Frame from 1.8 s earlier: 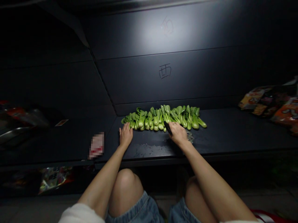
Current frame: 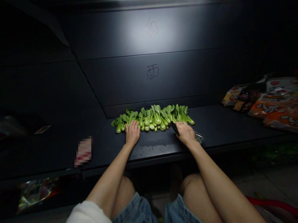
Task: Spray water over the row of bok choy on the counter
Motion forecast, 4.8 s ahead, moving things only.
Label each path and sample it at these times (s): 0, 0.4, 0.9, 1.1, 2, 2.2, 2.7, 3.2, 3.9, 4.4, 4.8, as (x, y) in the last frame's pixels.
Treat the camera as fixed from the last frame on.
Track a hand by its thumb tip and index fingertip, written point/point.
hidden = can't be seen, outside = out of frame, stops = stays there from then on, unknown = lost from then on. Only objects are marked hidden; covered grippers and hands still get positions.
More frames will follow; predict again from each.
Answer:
clear spray bottle with black nozzle: (189, 134) (192, 135) (195, 134) (197, 135) (201, 136) (198, 135) (188, 135) (182, 133) (172, 134) (170, 134) (169, 135)
right hand: (178, 132)/(176, 126) (180, 131)/(178, 126) (183, 130)/(181, 125) (185, 130)/(184, 124) (188, 129)/(189, 125) (186, 128)/(186, 124) (177, 129)/(176, 125) (172, 130)/(168, 125) (162, 133)/(159, 128) (160, 134)/(158, 128) (159, 134)/(156, 128)

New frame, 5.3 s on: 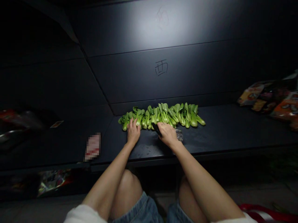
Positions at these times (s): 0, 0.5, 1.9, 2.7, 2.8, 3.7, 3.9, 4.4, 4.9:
clear spray bottle with black nozzle: (171, 134) (165, 135) (156, 136) (152, 136) (152, 136) (148, 137) (148, 137) (151, 136) (151, 137)
left hand: (139, 125)/(137, 119) (136, 128)/(134, 121) (126, 128)/(125, 123) (126, 128)/(126, 124) (125, 128)/(126, 124) (122, 129)/(124, 125) stops
right hand: (161, 132)/(158, 127) (155, 135)/(153, 129) (147, 135)/(144, 131) (144, 135)/(141, 132) (142, 135)/(140, 132) (138, 139)/(136, 135) (137, 139)/(136, 135) (142, 136)/(140, 132) (141, 137)/(139, 133)

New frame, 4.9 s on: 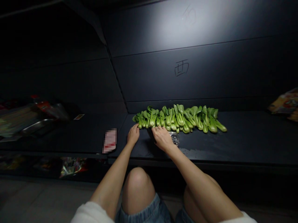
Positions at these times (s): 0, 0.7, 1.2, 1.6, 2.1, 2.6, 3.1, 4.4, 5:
clear spray bottle with black nozzle: (166, 138) (173, 139) (178, 138) (185, 138) (192, 138) (195, 138) (196, 138) (193, 136) (191, 136)
left hand: (137, 128)/(139, 124) (137, 128)/(139, 124) (137, 128)/(139, 124) (138, 127)/(140, 122) (155, 127)/(156, 121) (157, 127)/(157, 122) (170, 122)/(165, 121) (163, 125)/(163, 121) (163, 127)/(163, 121)
right hand: (156, 137)/(153, 132) (162, 135)/(160, 132) (167, 136)/(165, 132) (174, 135)/(172, 131) (180, 134)/(178, 130) (182, 134)/(181, 129) (184, 134)/(182, 128) (181, 132)/(179, 127) (178, 132)/(177, 127)

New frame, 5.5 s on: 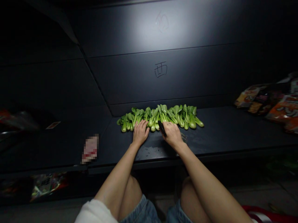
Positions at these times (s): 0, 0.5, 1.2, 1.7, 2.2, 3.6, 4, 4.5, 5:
clear spray bottle with black nozzle: (176, 135) (179, 134) (184, 133) (193, 135) (196, 135) (209, 137) (212, 137) (214, 139) (195, 136)
left hand: (148, 128)/(148, 122) (150, 130)/(152, 121) (150, 129)/(152, 122) (150, 129)/(152, 122) (150, 129)/(152, 122) (164, 129)/(166, 122) (165, 130)/(168, 123) (165, 130)/(167, 123) (152, 126)/(153, 119)
right hand: (162, 130)/(163, 126) (166, 127)/(167, 125) (173, 129)/(171, 126) (181, 131)/(178, 126) (184, 132)/(182, 126) (196, 131)/(195, 125) (198, 132)/(196, 125) (200, 131)/(200, 126) (184, 131)/(182, 126)

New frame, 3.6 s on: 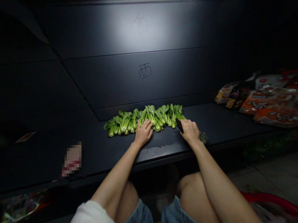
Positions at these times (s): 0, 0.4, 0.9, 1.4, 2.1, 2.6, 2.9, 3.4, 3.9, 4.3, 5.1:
clear spray bottle with black nozzle: (194, 133) (196, 133) (198, 135) (181, 134) (170, 135) (161, 135) (158, 136) (154, 137) (148, 138) (144, 138) (139, 140)
left hand: (152, 130)/(154, 123) (154, 131)/(156, 124) (153, 131)/(155, 124) (140, 128)/(141, 121) (135, 131)/(135, 124) (126, 132)/(125, 125) (126, 133)/(124, 125) (124, 133)/(121, 125) (122, 134)/(121, 127) (123, 135)/(121, 127) (115, 135)/(112, 130)
right hand: (182, 129)/(181, 124) (183, 129)/(182, 124) (186, 129)/(185, 124) (171, 130)/(168, 125) (160, 133)/(158, 128) (151, 134)/(149, 129) (147, 136)/(145, 132) (143, 138)/(141, 133) (138, 140)/(135, 135) (134, 138)/(132, 135) (128, 142)/(125, 138)

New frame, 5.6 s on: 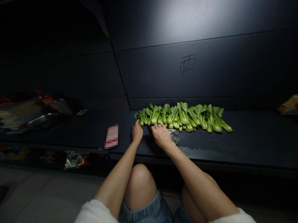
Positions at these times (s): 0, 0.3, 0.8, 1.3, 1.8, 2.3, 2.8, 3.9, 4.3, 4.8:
clear spray bottle with black nozzle: (165, 135) (164, 135) (166, 134) (170, 134) (174, 135) (177, 135) (179, 134) (183, 135) (184, 135) (186, 135)
left hand: (138, 125)/(139, 119) (137, 125)/(139, 119) (138, 124)/(140, 120) (140, 125)/(142, 120) (140, 125)/(142, 120) (140, 125)/(142, 120) (141, 125)/(142, 120) (153, 130)/(150, 119) stops
right hand: (156, 133)/(153, 131) (154, 132)/(152, 130) (156, 131)/(154, 127) (160, 131)/(158, 128) (165, 132)/(163, 127) (167, 130)/(165, 125) (169, 130)/(166, 124) (172, 132)/(170, 126) (172, 132)/(171, 127) (175, 132)/(172, 126)

